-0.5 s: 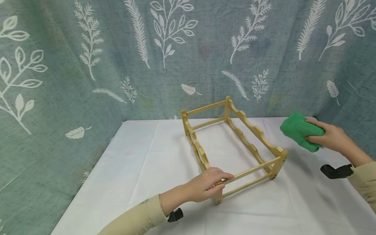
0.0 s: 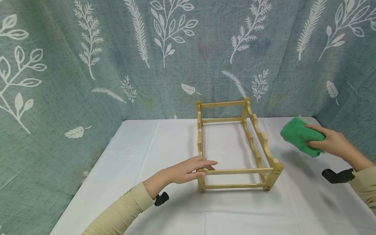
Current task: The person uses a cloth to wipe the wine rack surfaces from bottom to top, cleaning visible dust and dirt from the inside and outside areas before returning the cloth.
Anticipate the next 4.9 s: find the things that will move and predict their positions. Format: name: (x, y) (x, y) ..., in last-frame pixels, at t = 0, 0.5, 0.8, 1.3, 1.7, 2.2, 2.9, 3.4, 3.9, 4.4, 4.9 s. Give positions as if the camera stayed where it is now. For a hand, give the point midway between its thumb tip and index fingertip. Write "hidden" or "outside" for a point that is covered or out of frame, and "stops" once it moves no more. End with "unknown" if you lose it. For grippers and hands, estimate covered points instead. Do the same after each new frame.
green cloth: (302, 136) (305, 138) (304, 138) (307, 138) (291, 145) (246, 189) (213, 195) (233, 192) (271, 193) (280, 185) (286, 178)
left hand: (205, 169) (199, 164) (201, 162) (200, 154) (198, 145) (197, 143) unknown
right hand: (299, 132) (300, 134) (300, 135) (303, 132) (285, 139) (239, 184) (209, 188) (229, 185) (264, 188) (274, 177) (280, 171)

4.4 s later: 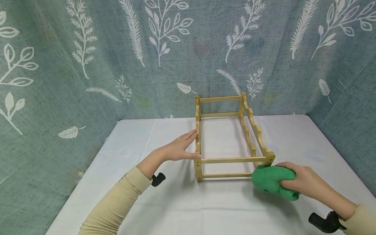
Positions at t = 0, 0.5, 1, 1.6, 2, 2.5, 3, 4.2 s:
green cloth: (275, 181) (280, 175) (279, 178) (271, 174) (237, 172) (219, 171) (254, 171) (205, 189)
right hand: (269, 174) (274, 168) (273, 170) (266, 168) (233, 165) (216, 166) (249, 165) (201, 182)

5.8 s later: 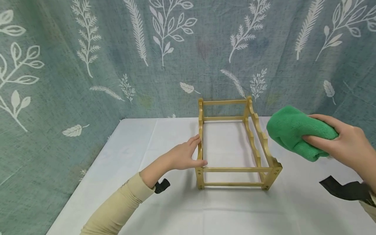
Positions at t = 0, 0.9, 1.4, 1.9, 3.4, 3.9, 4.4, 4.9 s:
green cloth: (300, 133) (265, 111) (237, 110) (214, 126) (213, 126) (230, 124) (215, 126) (213, 109)
left hand: (197, 149) (200, 134) (200, 126) stops
right hand: (299, 125) (261, 104) (230, 103) (207, 121) (207, 122) (227, 118) (211, 122) (205, 104)

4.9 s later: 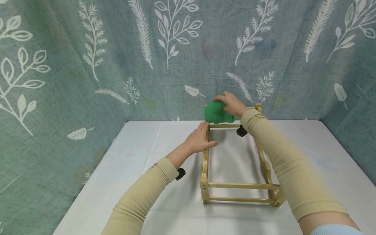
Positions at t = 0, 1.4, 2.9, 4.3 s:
green cloth: (218, 112) (224, 114) (222, 112) (302, 160)
right hand: (210, 107) (218, 108) (216, 105) (301, 159)

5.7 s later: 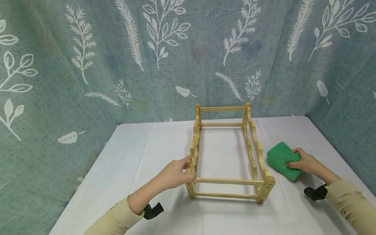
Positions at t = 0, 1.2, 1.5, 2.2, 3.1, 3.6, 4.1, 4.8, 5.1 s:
wooden wine rack: (228, 151) (216, 146) (217, 146) (217, 145) (218, 134) stops
green cloth: (284, 161) (284, 161) (284, 161) (303, 159) (299, 164) (299, 164) (250, 169) (182, 176) (185, 175)
left hand: (186, 165) (166, 128) (164, 126) (183, 163) (170, 138) (172, 132) (172, 123) (174, 125) (174, 125)
right hand: (281, 158) (281, 157) (282, 157) (301, 154) (297, 160) (297, 159) unknown

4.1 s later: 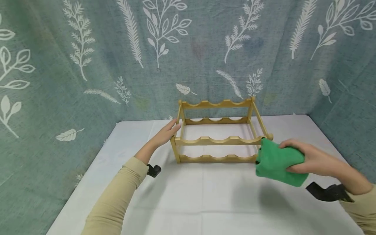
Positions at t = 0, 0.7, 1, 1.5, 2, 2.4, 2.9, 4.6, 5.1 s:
green cloth: (250, 168) (181, 175) (185, 174) (217, 172) (258, 172) (248, 172) (183, 171) (278, 150) (273, 169)

